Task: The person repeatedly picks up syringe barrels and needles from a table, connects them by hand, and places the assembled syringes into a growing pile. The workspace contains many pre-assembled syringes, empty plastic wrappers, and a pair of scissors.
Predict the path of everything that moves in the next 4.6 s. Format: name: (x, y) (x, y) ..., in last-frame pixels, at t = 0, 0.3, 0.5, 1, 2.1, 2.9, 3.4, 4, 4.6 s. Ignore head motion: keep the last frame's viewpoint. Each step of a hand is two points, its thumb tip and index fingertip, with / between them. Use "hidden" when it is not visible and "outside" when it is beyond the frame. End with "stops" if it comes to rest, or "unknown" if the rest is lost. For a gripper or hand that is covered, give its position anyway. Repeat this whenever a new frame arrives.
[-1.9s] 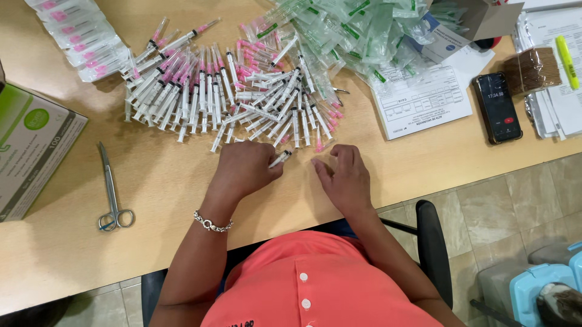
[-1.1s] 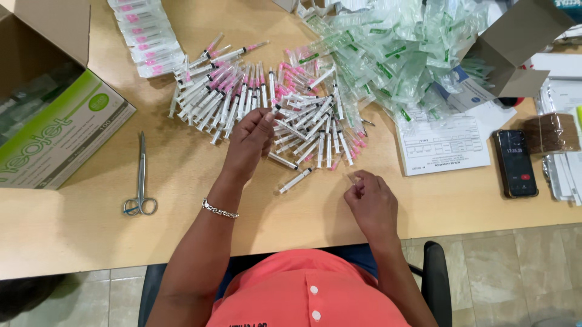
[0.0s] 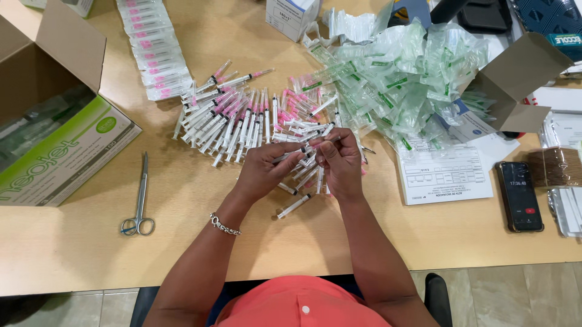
clear syringe barrel: (289, 155) (290, 154) (292, 154) (296, 160) (200, 88) hidden hidden hidden hidden
pink capped needle: (323, 143) (323, 143) (321, 146) (321, 148) (221, 72) stops
clear syringe barrel: hidden hidden hidden hidden hidden hidden (246, 156) (255, 159) (270, 164)
pink capped needle: hidden hidden hidden hidden hidden hidden hidden (294, 138) (292, 152)
left hand: (299, 154)/(304, 147) (300, 153)/(303, 146) (302, 154)/(304, 148) (309, 161)/(309, 154) (212, 97)/(203, 86) (270, 118)/(258, 127) (250, 163)/(250, 166) (258, 162)/(260, 150) (271, 172)/(278, 156)
right hand: (325, 142)/(330, 139) (324, 141)/(330, 140) (320, 141)/(326, 140) (319, 145)/(323, 137) (313, 150)/(315, 149) (316, 136)/(318, 135) (266, 104)/(284, 104) (296, 132)/(301, 121) (298, 145)/(302, 141)

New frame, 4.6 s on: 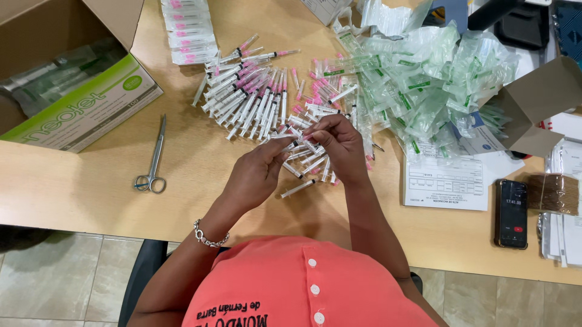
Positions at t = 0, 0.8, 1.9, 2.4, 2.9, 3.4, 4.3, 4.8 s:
clear syringe barrel: (287, 145) (265, 139) (193, 89) stops
pink capped needle: (308, 137) (281, 128) (203, 63) stops
clear syringe barrel: hidden hidden hidden (310, 137) (310, 140) (310, 141) (227, 104) (201, 91)
pink capped needle: hidden hidden (360, 97) (355, 127) (327, 138) (326, 141) (241, 93) (223, 79)
left hand: (287, 153)/(295, 139) (254, 152)/(263, 133) (290, 140)/(293, 135) (308, 140)/(306, 138) (293, 142)/(307, 134) (293, 144)/(312, 134) (218, 118)/(227, 106) (188, 95)/(191, 76)
right hand: (315, 131)/(320, 128) (320, 110)/(321, 111) (363, 106)/(364, 100) (360, 132)/(357, 124) (332, 144)/(329, 135) (335, 140)/(329, 139) (324, 123)/(323, 116) (304, 90)/(308, 92)

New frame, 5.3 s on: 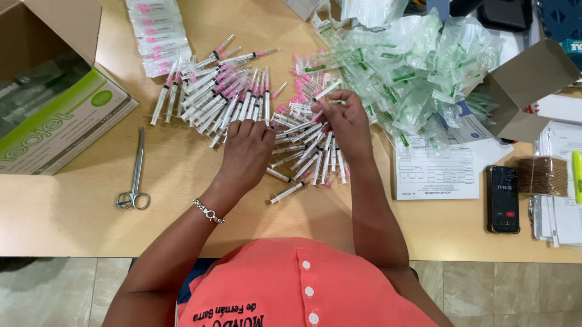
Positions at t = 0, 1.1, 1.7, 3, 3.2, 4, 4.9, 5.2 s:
clear syringe barrel: (273, 134) (278, 155) (285, 157) (149, 112) (149, 112) (149, 112) hidden hidden
pink capped needle: (319, 114) (299, 152) (304, 155) (158, 81) (158, 81) (158, 81) hidden hidden
clear syringe barrel: hidden hidden hidden (269, 133) (266, 137) (269, 153) (149, 102) (154, 98)
pink capped needle: hidden hidden hidden (299, 100) (299, 120) (288, 148) (153, 80) (157, 74)
left hand: (269, 145)/(268, 136) (271, 157)/(281, 157) (274, 161)/(285, 147) (264, 148)/(258, 141) (257, 149)/(258, 138) (261, 157)/(269, 154) (161, 122)/(157, 98) (164, 117)/(153, 95)
right hand: (325, 103)/(331, 97) (304, 151)/(303, 145) (301, 150)/(297, 150) (305, 99)/(300, 97) (306, 121)/(300, 118) (296, 142)/(290, 141) (304, 110)/(305, 106) (309, 108)/(308, 104)

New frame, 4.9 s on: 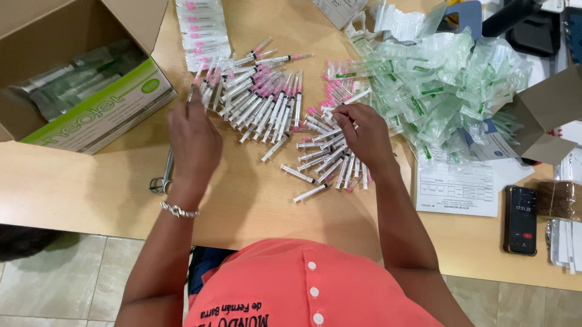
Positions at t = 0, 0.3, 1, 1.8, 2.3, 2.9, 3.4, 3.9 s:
clear syringe barrel: hidden hidden (297, 143) (273, 139) (285, 145) (291, 158) (187, 91) hidden
pink capped needle: hidden hidden hidden (303, 118) (305, 137) (306, 156) (196, 67) hidden
left hand: (199, 115)/(198, 92) (199, 111)/(192, 89) (301, 146)/(307, 139) (265, 143)/(274, 134) (278, 149)/(290, 141) (295, 166)/(298, 153) (188, 107)/(181, 74) (230, 106)/(227, 91)
right hand: (333, 114)/(334, 111) (336, 113)/(334, 110) (305, 151)/(306, 146) (306, 118)/(306, 112) (311, 134)/(308, 133) (309, 152)/(304, 153) (331, 116)/(331, 115) (326, 118)/(333, 118)

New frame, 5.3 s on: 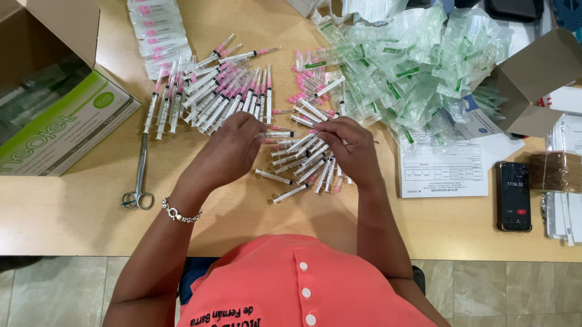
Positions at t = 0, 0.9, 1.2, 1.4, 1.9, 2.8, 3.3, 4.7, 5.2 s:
clear syringe barrel: (276, 134) (284, 161) (225, 134) (155, 111) hidden hidden hidden hidden hidden
pink capped needle: (314, 132) (303, 159) (242, 126) (168, 88) hidden hidden hidden hidden hidden
clear syringe barrel: hidden hidden hidden hidden hidden (299, 137) (288, 157) (166, 101) hidden
pink capped needle: hidden hidden hidden hidden (280, 113) (324, 131) (309, 154) hidden hidden
left hand: (262, 139)/(263, 131) (278, 167)/(268, 167) (224, 141)/(224, 142) (151, 125)/(143, 110) (183, 120)/(167, 108) (291, 145)/(289, 144) (287, 162)/(289, 162) (195, 122)/(194, 105) (301, 127)/(301, 127)
right hand: (319, 131)/(314, 125) (307, 156)/(302, 157) (299, 130)/(298, 125) (276, 125)/(278, 122) (290, 120)/(296, 112) (331, 127)/(326, 127) (311, 151)/(309, 148) (277, 109)/(283, 106) (351, 113)/(348, 108)

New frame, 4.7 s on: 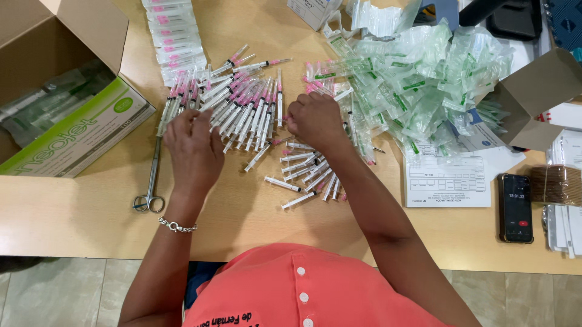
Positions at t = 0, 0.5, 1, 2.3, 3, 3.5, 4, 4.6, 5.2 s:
clear syringe barrel: hidden (318, 129) (321, 132) (307, 149) (301, 158) (163, 110) (164, 119) stops
pink capped needle: hidden (356, 118) (353, 135) (329, 152) (318, 157) (174, 88) (176, 92) stops
clear syringe barrel: hidden hidden hidden hidden hidden hidden (288, 149) (306, 146) (307, 162)
pink capped needle: hidden hidden hidden hidden hidden hidden (324, 129) (341, 148) (326, 161)
left hand: (212, 128)/(211, 112) (311, 135)/(311, 135) (311, 133)/(309, 130) (298, 152)/(311, 144) (295, 162)/(304, 152) (171, 127)/(154, 97) (285, 155)/(289, 152) (296, 152)/(294, 153) (303, 166)/(306, 158)
right hand: (289, 118)/(294, 115) (362, 123)/(360, 118) (359, 131)/(354, 130) (336, 147)/(331, 145) (321, 156)/(319, 154) (312, 133)/(314, 130) (320, 132)/(321, 125) (344, 147)/(338, 144) (326, 158)/(323, 157)

